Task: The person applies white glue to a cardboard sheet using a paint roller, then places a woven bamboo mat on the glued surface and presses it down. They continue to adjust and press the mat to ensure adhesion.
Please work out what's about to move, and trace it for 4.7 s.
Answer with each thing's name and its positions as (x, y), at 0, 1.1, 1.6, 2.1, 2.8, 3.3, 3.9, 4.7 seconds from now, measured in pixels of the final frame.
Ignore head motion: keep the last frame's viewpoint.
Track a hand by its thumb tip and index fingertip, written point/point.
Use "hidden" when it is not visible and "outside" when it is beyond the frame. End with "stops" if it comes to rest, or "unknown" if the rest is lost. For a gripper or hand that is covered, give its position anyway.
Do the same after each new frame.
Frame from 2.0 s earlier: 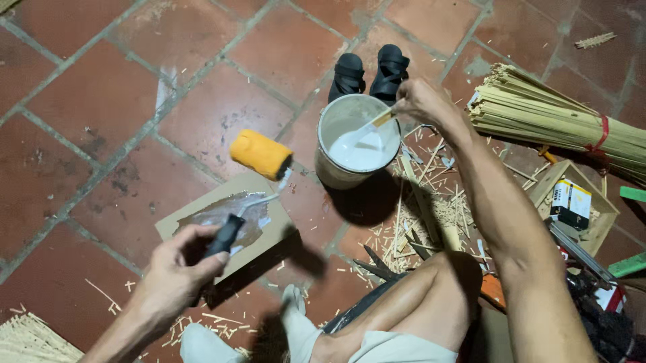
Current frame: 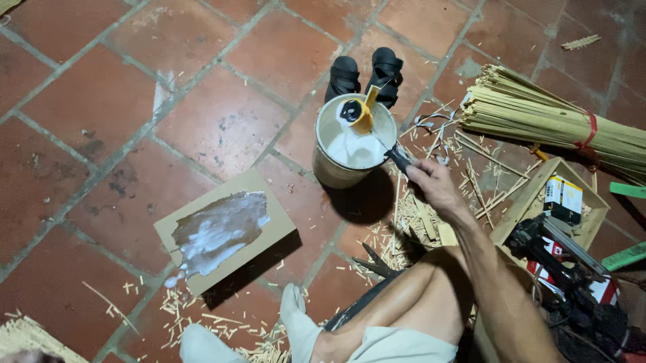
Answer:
yellow paint roller with black handle: (357, 117) (353, 137) (355, 126) (358, 128) (356, 128) (337, 114) (202, 234) (212, 234)
right hand: (407, 171)/(405, 176) (391, 194)/(394, 187) (406, 178)/(401, 178) (394, 188)/(374, 191) (397, 185)/(400, 173) (393, 185)/(385, 181) (269, 238)/(265, 224) (270, 213)/(263, 197)

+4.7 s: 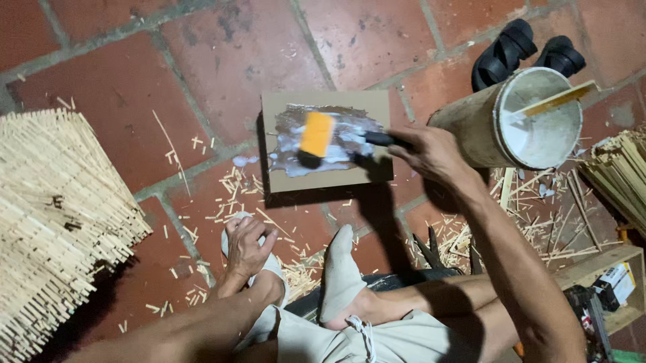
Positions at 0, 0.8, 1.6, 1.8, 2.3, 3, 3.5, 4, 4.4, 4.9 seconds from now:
yellow paint roller with black handle: (317, 138) (291, 127) (297, 119) (343, 112) (294, 108) (278, 110) (398, 103) (306, 127) (375, 133) (349, 158)
right hand: (392, 151)/(391, 130) (370, 120)/(365, 102) (374, 98)/(367, 82) (418, 100)/(407, 87) (370, 102)/(364, 84) (349, 90)/(345, 78) (472, 83)/(462, 68) (373, 104)/(366, 96) (453, 128)/(443, 111) (422, 149)/(411, 136)

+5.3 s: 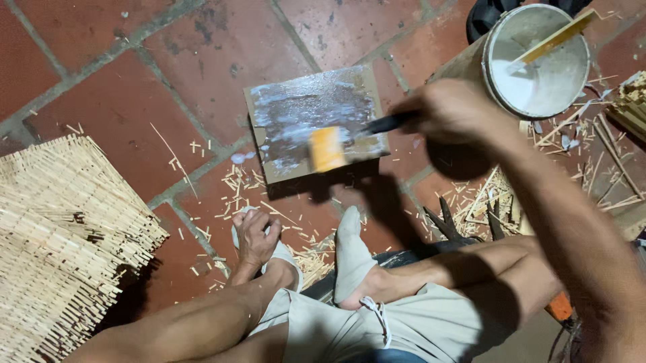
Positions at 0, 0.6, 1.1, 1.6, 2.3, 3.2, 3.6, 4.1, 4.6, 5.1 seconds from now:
yellow paint roller with black handle: (327, 149) (385, 135) (371, 97) (321, 93) (307, 75) (258, 99) (276, 151) (280, 166) (341, 74) (374, 88)
right hand: (407, 130)/(394, 113) (461, 154)/(461, 133) (415, 164)/(420, 147) (378, 173)/(380, 148) (341, 157)/(343, 134) (293, 177)/(296, 152) (307, 224)/(311, 197) (316, 236)/(322, 206) (366, 153)/(374, 130) (391, 162)/(396, 144)

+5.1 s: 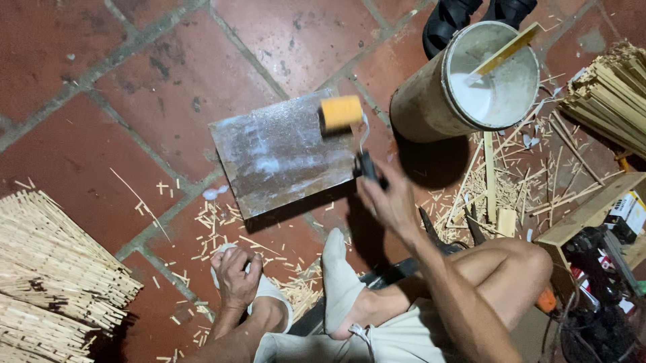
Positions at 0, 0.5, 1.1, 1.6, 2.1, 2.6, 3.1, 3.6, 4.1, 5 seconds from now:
yellow paint roller with black handle: (341, 112) (362, 184) (490, 77) (466, 68) (464, 75) (486, 59) (489, 78) (518, 57) (327, 116) (272, 153)
left hand: (259, 257)/(253, 262) (257, 258)/(254, 261) (254, 259)/(252, 257) (256, 250)/(249, 250) (256, 256)/(255, 248) (260, 241)/(254, 236) (259, 242)/(255, 234) (257, 257)/(258, 249) (260, 253)/(255, 256) (259, 255)/(254, 260)
right hand: (367, 183)/(370, 164) (394, 253)/(399, 224) (583, 91)/(587, 84) (538, 80)/(538, 74) (530, 126)/(523, 128) (525, 131)/(510, 136) (513, 152)/(519, 143) (538, 147)/(547, 136) (414, 165)/(419, 141) (347, 151)/(336, 136)

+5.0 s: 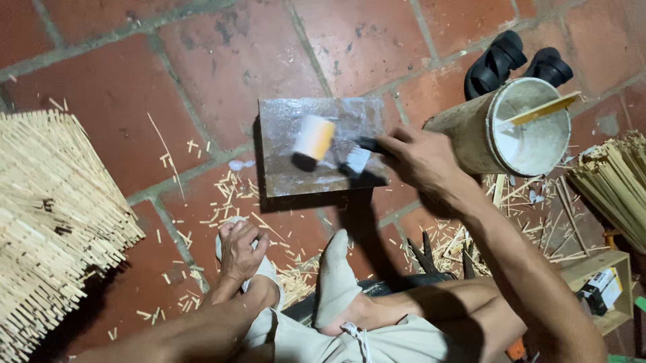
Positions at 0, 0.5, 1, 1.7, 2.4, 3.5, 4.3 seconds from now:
yellow paint roller with black handle: (314, 141) (358, 152) (280, 135) (276, 131) (321, 119) (273, 105) (374, 88)
right hand: (385, 159)/(378, 142) (428, 157)/(421, 139) (352, 142)/(357, 142) (355, 138)/(360, 125) (393, 129)/(394, 115) (341, 110)/(345, 97) (410, 147)/(404, 149)

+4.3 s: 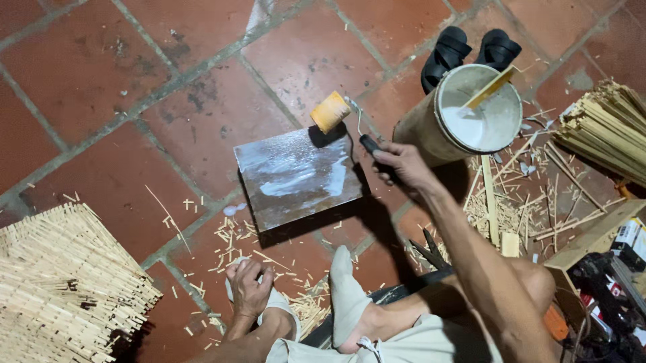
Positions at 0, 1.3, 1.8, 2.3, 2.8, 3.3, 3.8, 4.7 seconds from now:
yellow paint roller with black handle: (330, 112) (346, 178) (335, 194) (266, 144) (279, 190) (276, 231) (266, 228) (372, 192)
right hand: (377, 154)/(374, 157) (392, 235)/(385, 230) (374, 249)/(370, 245) (310, 202)/(307, 198) (323, 250)/(320, 238) (316, 287)/(315, 272) (314, 284)/(312, 268) (430, 180)/(428, 167)

